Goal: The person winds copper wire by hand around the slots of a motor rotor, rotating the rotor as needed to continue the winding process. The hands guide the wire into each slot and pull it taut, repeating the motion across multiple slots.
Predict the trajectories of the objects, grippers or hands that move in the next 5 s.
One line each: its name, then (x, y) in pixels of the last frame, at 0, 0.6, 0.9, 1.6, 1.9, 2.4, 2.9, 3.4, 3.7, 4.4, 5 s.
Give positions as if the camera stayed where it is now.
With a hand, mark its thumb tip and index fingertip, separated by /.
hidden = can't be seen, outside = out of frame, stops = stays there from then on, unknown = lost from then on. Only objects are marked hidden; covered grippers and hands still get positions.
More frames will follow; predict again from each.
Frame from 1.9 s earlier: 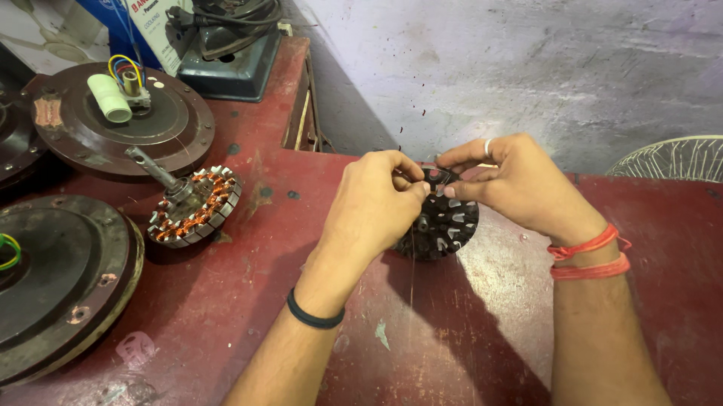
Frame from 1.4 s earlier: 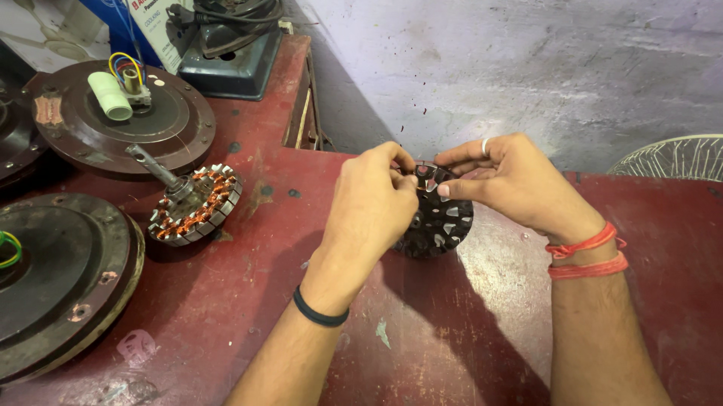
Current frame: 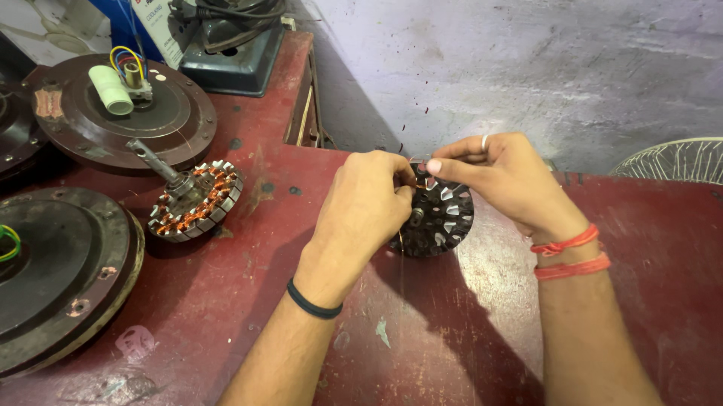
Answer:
thin copper wire: (402, 242) (397, 245) (411, 242) (399, 245) (393, 243) (396, 252) (392, 259) (409, 210) (412, 209) (412, 217) (415, 206)
left hand: (404, 186)/(409, 177) (407, 174)/(412, 166) (418, 182)/(419, 173) (415, 187)/(414, 179) (403, 173)/(396, 169) (391, 205)/(398, 211) (389, 213)/(393, 219) (385, 216)/(395, 223) (391, 222)/(401, 227) (396, 244)/(405, 255) (420, 230)/(404, 227)
right hand: (436, 167)/(433, 162) (435, 182)/(427, 168) (447, 183)/(429, 165) (441, 142)/(437, 180) (437, 147)/(437, 183) (428, 191)/(416, 189) (432, 200)/(424, 172) (426, 199)/(418, 182) (428, 204)/(417, 189) (418, 201)/(411, 193) (426, 192)/(418, 187)

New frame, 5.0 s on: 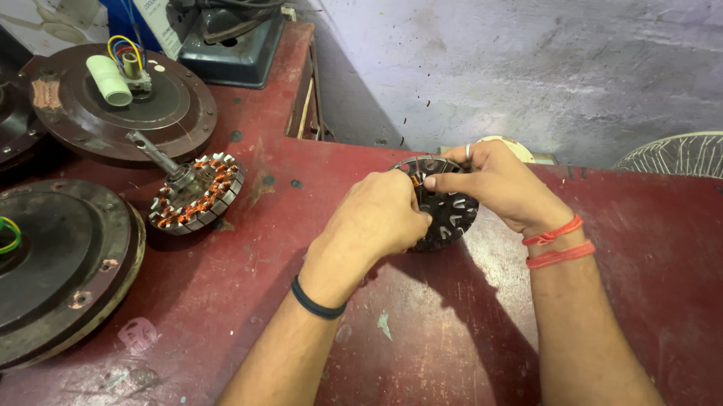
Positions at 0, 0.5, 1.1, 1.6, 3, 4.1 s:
thin copper wire: (419, 197) (423, 222) (429, 225) (402, 253) (406, 239) (396, 243)
left hand: (423, 222)/(407, 219) (423, 260)/(408, 262) (415, 252)/(413, 257) (424, 179)/(417, 193) (409, 157)/(407, 176) (398, 156)/(389, 182)
right hand: (431, 183)/(422, 179) (426, 187)/(422, 157) (435, 212)/(415, 198) (447, 187)/(438, 163) (439, 162)/(437, 155) (438, 174)/(430, 154)

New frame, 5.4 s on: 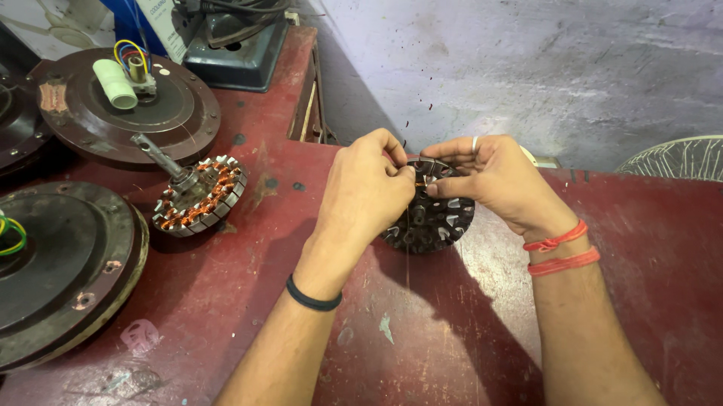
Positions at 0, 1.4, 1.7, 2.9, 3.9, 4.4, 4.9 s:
thin copper wire: (408, 239) (413, 241) (414, 241) (419, 249) (405, 250) (400, 258) (396, 259)
left hand: (403, 166)/(397, 165) (406, 178)/(395, 174) (406, 178)/(396, 176) (410, 193)/(408, 190) (403, 204)/(406, 190) (396, 216)/(405, 233) (394, 226)/(403, 233)
right hand: (435, 190)/(423, 158) (438, 188)/(422, 165) (432, 192)/(416, 169) (432, 198)/(419, 182) (426, 192)/(418, 175) stops

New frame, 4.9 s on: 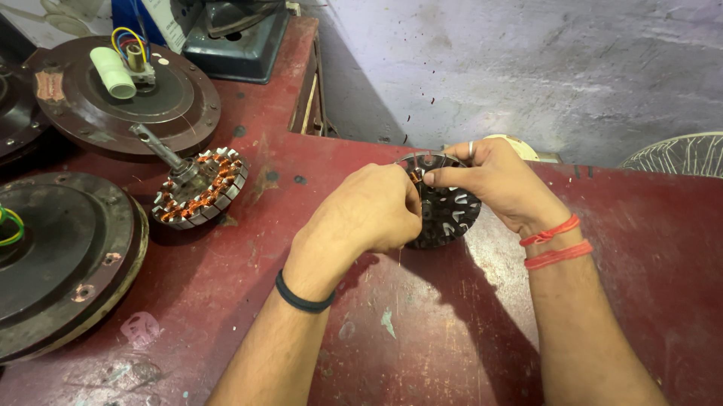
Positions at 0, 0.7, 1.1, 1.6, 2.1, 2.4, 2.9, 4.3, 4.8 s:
thin copper wire: (400, 255) (415, 217) (413, 217) (417, 213) (428, 201) (436, 192) (450, 175) (422, 270) (405, 261)
left hand: (398, 221)/(407, 228) (420, 184)/(423, 152) (415, 181)/(418, 160) (409, 175)/(424, 169) (411, 174)/(425, 173) (424, 184)/(433, 171) (428, 185)/(435, 171) (419, 173)/(418, 173) (410, 170)/(413, 153)
right hand: (432, 178)/(421, 170) (438, 179)/(425, 169) (433, 178)/(425, 174) (438, 178)/(430, 172) (421, 205)/(412, 191) (447, 237)/(435, 224) (474, 176)/(464, 163) (456, 180)/(438, 161) (465, 181)/(450, 156)

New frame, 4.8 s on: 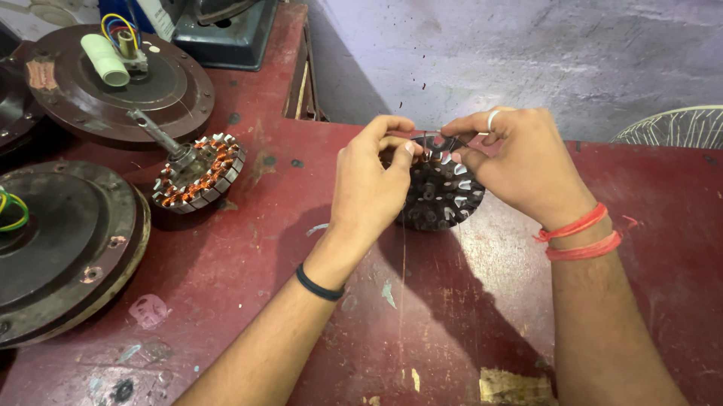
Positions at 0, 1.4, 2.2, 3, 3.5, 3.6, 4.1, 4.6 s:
thin copper wire: (404, 235) (417, 234) (414, 232) (410, 226) (411, 226) (407, 230) (407, 236) (416, 186)
left hand: (407, 144)/(409, 127) (427, 160)/(426, 148) (416, 163)/(421, 150) (409, 168)/(412, 158) (406, 162)/(409, 157) (408, 163)/(409, 157) (408, 186)/(413, 187) (404, 200)/(414, 204)
right hand: (461, 152)/(446, 128) (442, 170)/(442, 132) (447, 172)/(435, 144) (444, 177)/(431, 153) (436, 178)/(426, 152) (435, 179)/(423, 153) (435, 185)/(424, 162) (439, 173)/(435, 139)

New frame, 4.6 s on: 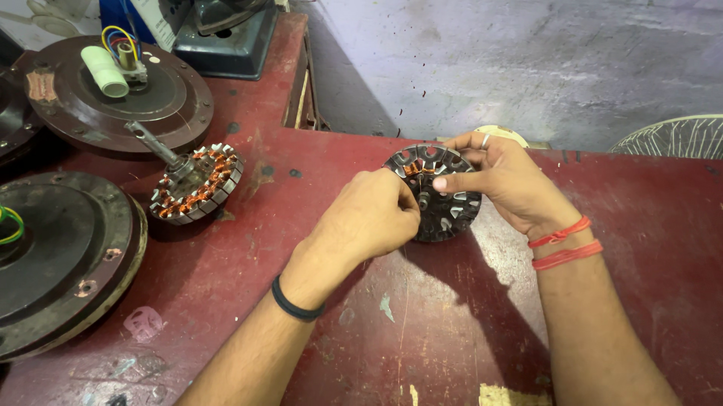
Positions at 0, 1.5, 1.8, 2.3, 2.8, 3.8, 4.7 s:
thin copper wire: (416, 197) (385, 326) (396, 252) (399, 243) (408, 243) (403, 247) (420, 190)
left hand: (404, 211)/(414, 215) (437, 284)/(441, 299) (424, 160)/(428, 190) (413, 158)/(404, 159) (425, 164)/(418, 166) (418, 171)/(411, 171) (406, 195)/(414, 206)
right hand: (439, 184)/(434, 150) (433, 198)/(425, 182) (442, 172)/(433, 163) (450, 151)/(459, 128) (441, 173)/(442, 138) (427, 177)/(424, 150) (432, 185)/(423, 167)

